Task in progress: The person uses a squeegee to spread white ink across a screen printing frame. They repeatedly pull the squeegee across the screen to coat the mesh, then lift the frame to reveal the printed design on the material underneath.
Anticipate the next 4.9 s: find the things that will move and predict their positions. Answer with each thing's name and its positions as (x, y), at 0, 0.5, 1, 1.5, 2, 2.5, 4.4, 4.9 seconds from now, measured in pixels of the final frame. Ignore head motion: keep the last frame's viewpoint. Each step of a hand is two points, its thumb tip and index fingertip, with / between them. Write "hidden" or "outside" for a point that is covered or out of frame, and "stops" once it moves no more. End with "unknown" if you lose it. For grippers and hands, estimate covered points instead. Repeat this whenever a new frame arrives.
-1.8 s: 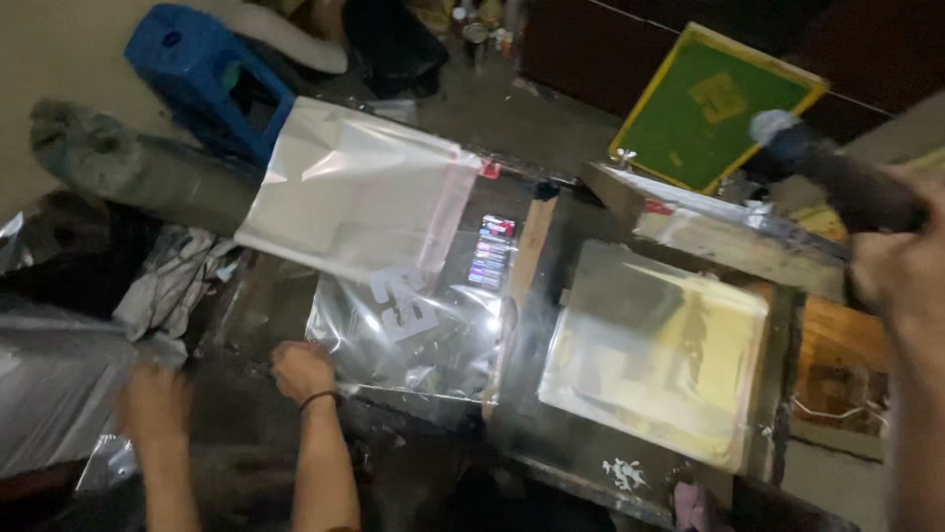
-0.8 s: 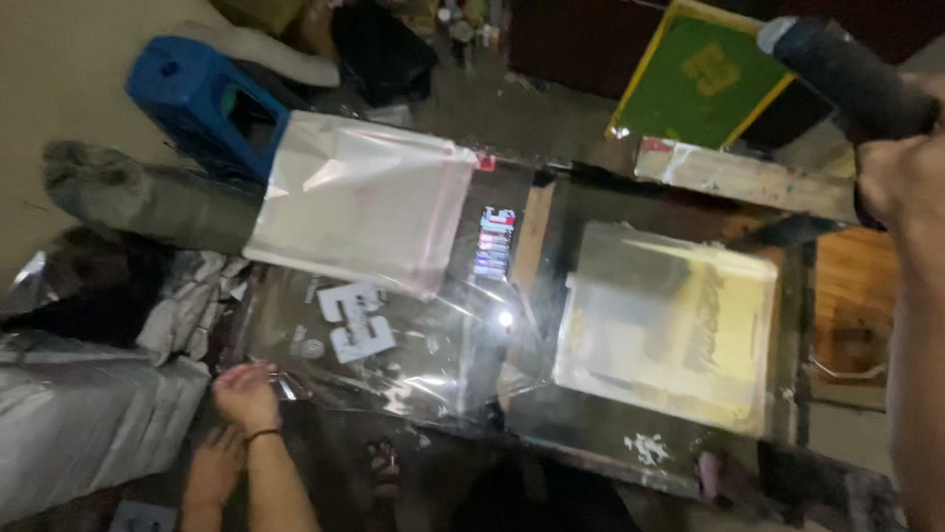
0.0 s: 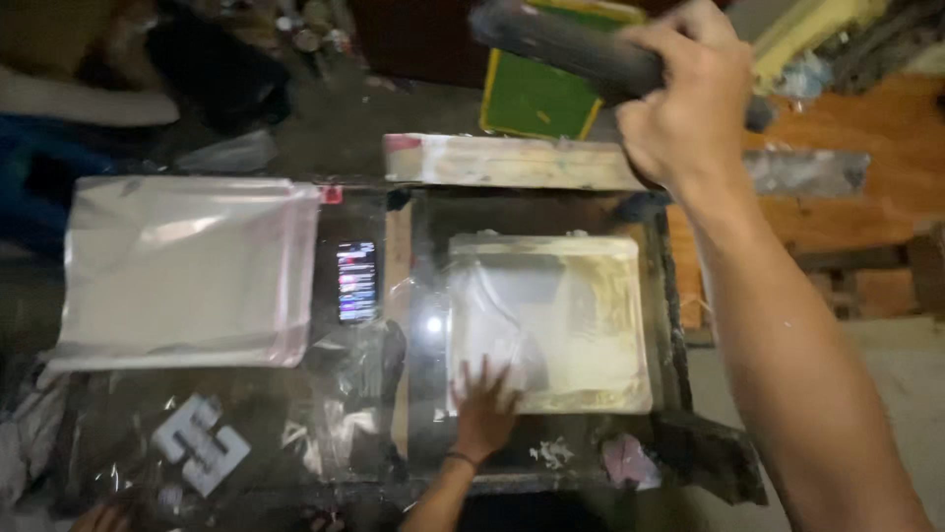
dark squeegee: (620, 62) (622, 62) (624, 63) (603, 261) (541, 233) (549, 390) hidden (617, 159)
wooden screen printing frame: (539, 163) (544, 169) (550, 175) (542, 282) (530, 296) (530, 296) hidden (544, 206)
clear plastic bag: (546, 325) (546, 325) (546, 325) hidden hidden hidden (486, 327) (257, 376)
left hand: (516, 404)/(510, 368) (587, 351)/(579, 323) (589, 321)/(577, 289) (414, 387)/(427, 368) (428, 400)/(437, 417) (419, 398)/(415, 380) (365, 388)/(377, 354) (151, 484)/(136, 456)

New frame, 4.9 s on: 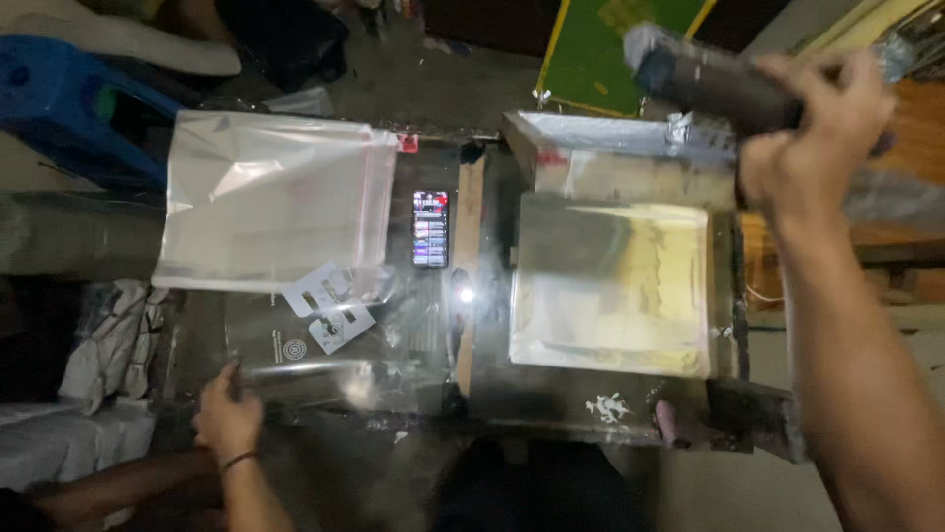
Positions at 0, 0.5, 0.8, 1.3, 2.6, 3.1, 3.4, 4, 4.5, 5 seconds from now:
dark squeegee: (760, 100) (634, 212) (614, 198) (604, 343) (707, 182) (704, 187) (702, 190) (699, 195) (606, 198) (594, 337)
wooden screen printing frame: (635, 166) (598, 257) (592, 259) (592, 259) (652, 189) (647, 195) (645, 199) (639, 205) (592, 258) (592, 258)
clear plastic bag: (611, 288) (611, 288) (611, 288) (611, 288) (611, 288) (626, 236) (493, 286) (285, 316) stops
left hand: (248, 397)/(234, 372) (499, 344)/(498, 367) (495, 349)/(495, 371) (489, 332)/(497, 356) (554, 314)/(552, 308) (562, 316)/(566, 310) (406, 330)/(406, 321) (461, 331)/(472, 306) (500, 341)/(494, 362) (483, 334)/(487, 355)
right hand: (763, 122)/(761, 68) (647, 239)/(628, 205) (610, 212)/(599, 201) (598, 360)/(589, 344) (701, 172)/(721, 147) unknown

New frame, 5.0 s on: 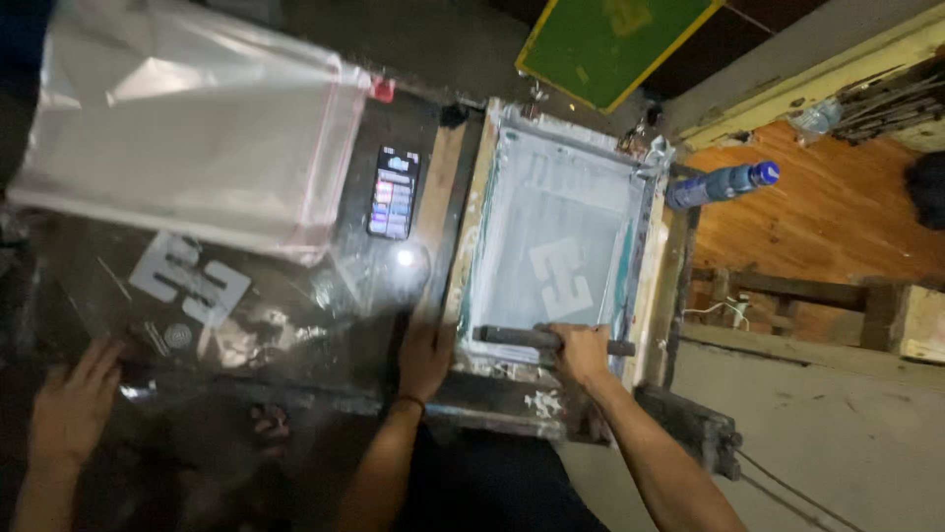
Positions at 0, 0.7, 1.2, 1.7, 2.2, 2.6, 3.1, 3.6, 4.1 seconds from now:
dark squeegee: (555, 341) (584, 226) (649, 327) (861, 68) (831, 120) (809, 160) (608, 232) (573, 275) (563, 336)
wooden screen printing frame: (561, 259) (561, 259) (614, 239) (680, 155) (662, 166) (649, 174) (564, 254) (564, 245) (564, 245)
clear plastic bag: hidden hidden hidden (569, 285) (411, 287) (268, 276) (275, 280) stops
left hand: (450, 328)/(448, 349) (452, 330)/(451, 332) (489, 326)/(500, 307) (518, 314)/(513, 313) (313, 307)/(321, 300) (207, 336)/(169, 312) (459, 328)/(455, 340) (450, 332)/(443, 338) (451, 322)/(444, 322)
right hand: (556, 359)/(547, 337) (581, 238)/(569, 223) (663, 344)/(652, 313) (862, 113)/(865, 35) unknown

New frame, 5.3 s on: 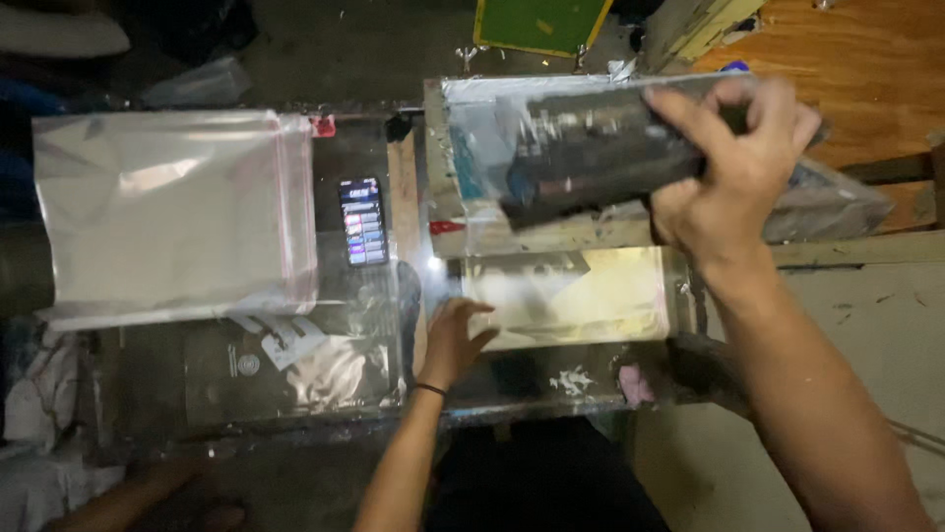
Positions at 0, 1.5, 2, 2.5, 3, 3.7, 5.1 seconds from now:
dark squeegee: (650, 148) hidden hidden (688, 154) (566, 170) (580, 333) (704, 75)
wooden screen printing frame: (605, 170) hidden hidden (554, 182) (554, 236) (554, 236) (616, 147)
clear plastic bag: (569, 296) (116, 191) (121, 206) (141, 215) stops
clear plastic bag: hidden (522, 263) (522, 263) (522, 263) hidden hidden (572, 271)
left hand: (501, 332)/(494, 317) (64, 305)/(41, 276) (103, 326)/(90, 302) (451, 330)/(477, 300) (459, 353)/(463, 374) (467, 367)/(464, 370) (504, 331)/(499, 331)

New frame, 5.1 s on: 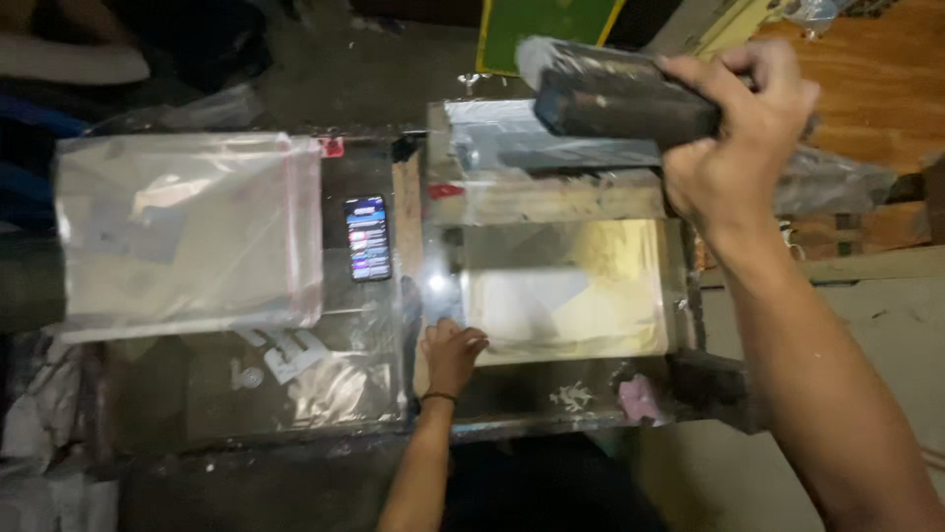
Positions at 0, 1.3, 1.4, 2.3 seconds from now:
dark squeegee: (664, 100) outside outside outside
wooden screen printing frame: (591, 166) (580, 102) (592, 100) (576, 75)
clear plastic bag: (561, 288) (545, 294) (549, 295) (517, 287)
left hand: (493, 345)/(488, 346) (490, 371)/(481, 369) (492, 369)/(482, 370) (435, 336)/(444, 318)
right hand: (688, 138)/(669, 70) (681, 42)/outside (681, 34)/outside (656, 14)/outside

